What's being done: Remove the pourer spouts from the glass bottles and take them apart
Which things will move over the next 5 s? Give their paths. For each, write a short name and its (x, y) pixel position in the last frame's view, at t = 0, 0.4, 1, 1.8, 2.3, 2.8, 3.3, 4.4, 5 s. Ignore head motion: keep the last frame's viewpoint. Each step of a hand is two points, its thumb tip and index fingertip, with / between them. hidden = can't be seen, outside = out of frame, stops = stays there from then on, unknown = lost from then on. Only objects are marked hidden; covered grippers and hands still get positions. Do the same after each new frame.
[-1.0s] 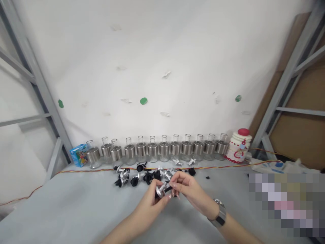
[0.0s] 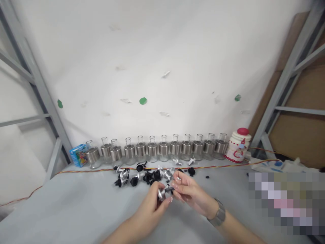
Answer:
left hand: (170, 198)/(168, 195) (171, 201)/(169, 200) (169, 199)/(168, 199) (168, 198)/(167, 200) (170, 197)/(168, 200) (168, 192)/(164, 198) (163, 183)/(160, 192) (167, 197)/(167, 197) (167, 197)/(166, 195)
right hand: (174, 187)/(178, 183) (175, 190)/(178, 185) (174, 192)/(179, 187) (173, 191)/(178, 188) (172, 190)/(177, 188) (172, 186)/(176, 187) (196, 171)/(190, 181) (167, 183)/(169, 194) (167, 182)/(172, 194)

